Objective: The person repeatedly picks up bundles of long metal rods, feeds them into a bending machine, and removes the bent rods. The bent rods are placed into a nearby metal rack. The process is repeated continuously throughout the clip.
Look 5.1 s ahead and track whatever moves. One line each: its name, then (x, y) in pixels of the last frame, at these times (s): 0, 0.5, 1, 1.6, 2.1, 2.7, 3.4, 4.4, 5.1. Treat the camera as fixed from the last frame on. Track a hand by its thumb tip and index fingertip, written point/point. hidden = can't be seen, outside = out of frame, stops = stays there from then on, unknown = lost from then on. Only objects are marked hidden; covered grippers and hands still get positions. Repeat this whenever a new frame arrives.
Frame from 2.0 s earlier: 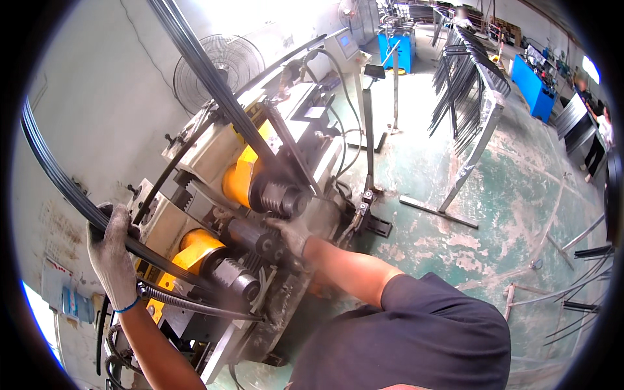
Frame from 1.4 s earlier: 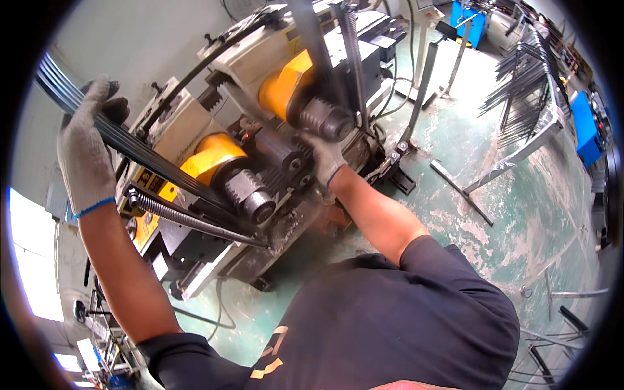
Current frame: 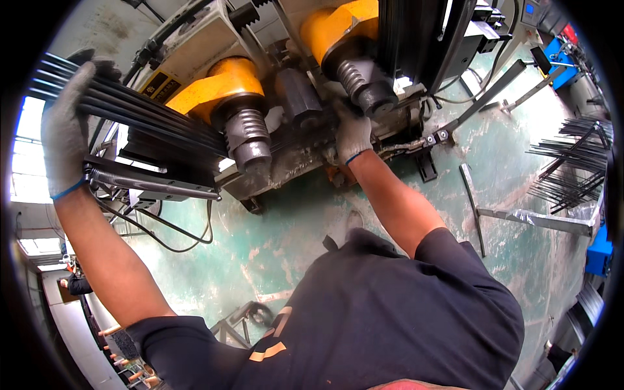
bundle of black metal rods: (308, 136) (323, 161) (526, 284) (587, 242) hidden hidden hidden hidden hidden
left hand: (89, 70)/(104, 64) (84, 104)/(84, 86) (261, 265)/(284, 251) (481, 241)/(484, 240) (458, 260)/(456, 255) (335, 347)/(333, 343) (312, 380)/(311, 377) outside outside
right hand: (338, 102)/(336, 98) (347, 115)/(350, 107) (541, 244)/(534, 244) (598, 225)/(600, 225) (602, 207)/(603, 208) (371, 294)/(368, 281) outside outside outside

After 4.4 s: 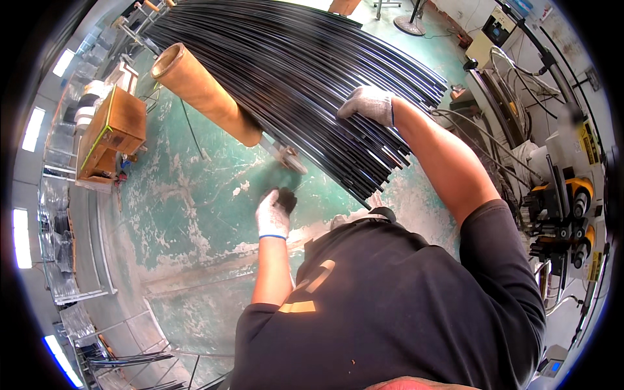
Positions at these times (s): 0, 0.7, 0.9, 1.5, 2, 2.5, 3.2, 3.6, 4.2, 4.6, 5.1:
bundle of black metal rods: (297, 76) (353, 106) (384, 138) (526, 228) (556, 228) (566, 221) (559, 229) (564, 230) (556, 222) (561, 195) (547, 181)
left hand: (274, 192)/(276, 189) (295, 78)/(317, 84) (322, 76)/(338, 79) (527, 150)/(526, 148) (547, 113)/(548, 116) (541, 118)/(543, 125) (530, 100)/(532, 105) (541, 121)/(544, 129) (546, 132)/(545, 136) (526, 88)/(530, 97) (460, 16)/(465, 23)
right hand: (341, 114)/(344, 117) (477, 237)/(488, 231) (506, 292)/(510, 291) (525, 304)/(526, 286) (550, 285)/(548, 282) (567, 248)/(567, 242) (566, 246)/(564, 241) (564, 248)/(559, 246) (532, 258)/(537, 258) (519, 264)/(516, 263) (471, 254)/(470, 253)

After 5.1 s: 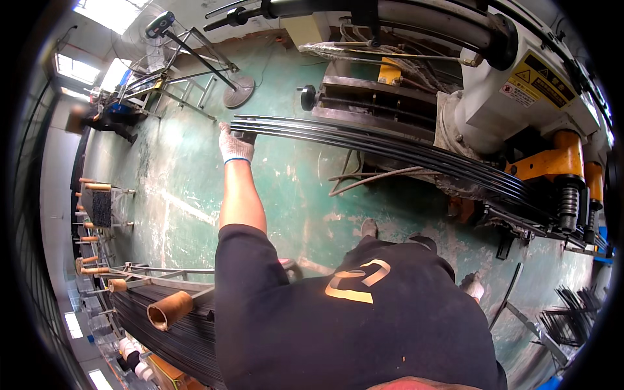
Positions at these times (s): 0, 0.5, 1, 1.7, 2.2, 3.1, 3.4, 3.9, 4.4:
bundle of black metal rods: (502, 183) (503, 186) (531, 205) (531, 205) (531, 205) (538, 184) (546, 192) (547, 208) (543, 210)
left hand: (223, 123)/(236, 118) (230, 120)/(241, 114) (237, 133)/(253, 125) (405, 182)/(412, 181) (405, 167)/(408, 155) (486, 77)/(456, 56) (558, 50)/(531, 32) unknown
right hand: (466, 290)/(466, 285) (470, 266)/(468, 268) (483, 243)/(477, 247) (507, 242)/(503, 244) (541, 249)/(536, 248) (574, 211)/(568, 203) (579, 209)/(575, 204) stops

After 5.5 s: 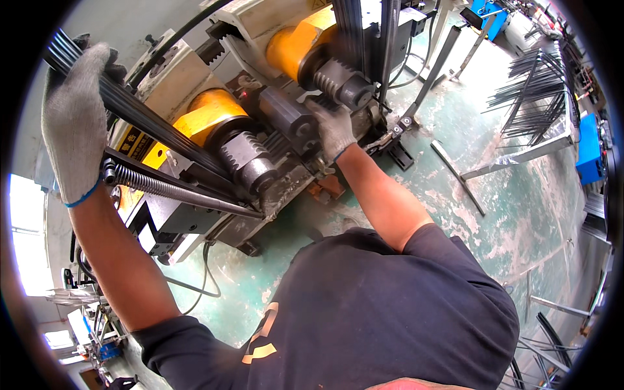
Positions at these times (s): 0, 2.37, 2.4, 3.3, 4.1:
bundle of black metal rods: (303, 148) (530, 181) (538, 180) hidden hidden
left hand: (97, 56)/(101, 57) (327, 265)/(333, 246) (359, 248)/(368, 233) (468, 224)/(462, 221) (402, 384)/(397, 382)
right hand: (309, 104)/(315, 94) (525, 158)/(520, 161) (538, 158)/(533, 162) (543, 114)/(545, 110) outside

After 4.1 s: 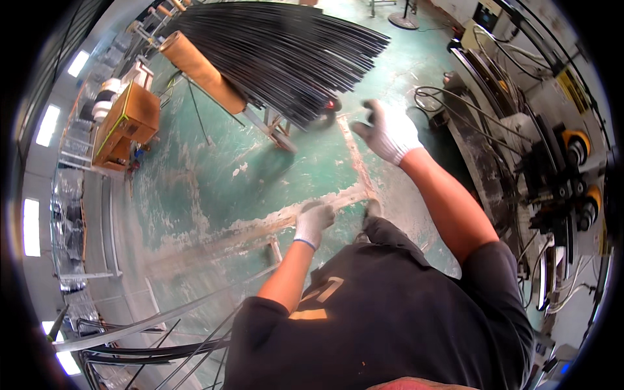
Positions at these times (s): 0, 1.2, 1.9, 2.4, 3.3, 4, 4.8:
bundle of black metal rods: hidden (251, 50) (253, 47) (288, 78) (520, 158) (561, 177) (559, 185)
left hand: (324, 207)/(325, 202) (248, 126)/(251, 122) (241, 94)/(245, 91) (261, 48)/(269, 48) (495, 36)/(500, 40) (503, 61)/(506, 66) (505, 60)/(509, 66)
right hand: (358, 125)/(370, 107) (287, 78)/(293, 77) (285, 71)/(303, 77) (474, 245)/(476, 239) (522, 255)/(521, 248) (570, 210)/(570, 207) (569, 213)/(564, 210)

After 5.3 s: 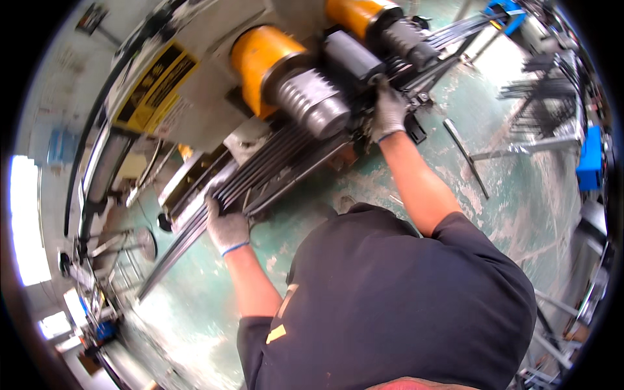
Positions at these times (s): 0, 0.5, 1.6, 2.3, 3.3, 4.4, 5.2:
bundle of black metal rods: (351, 97) (347, 110) (281, 154) (356, 101) (356, 101) (348, 90) (342, 106)
left hand: (206, 198)/(213, 186) (185, 221)/(189, 208) (132, 300)/(135, 287) (168, 297)/(177, 285) (220, 232)/(232, 220) (91, 223)/(98, 209) unknown
right hand: (384, 74)/(372, 83) (396, 138)/(392, 124) (387, 210)/(385, 218) (356, 179)/(360, 186) (388, 166)/(387, 171) (374, 59)/(370, 58) (372, 57)/(368, 56)

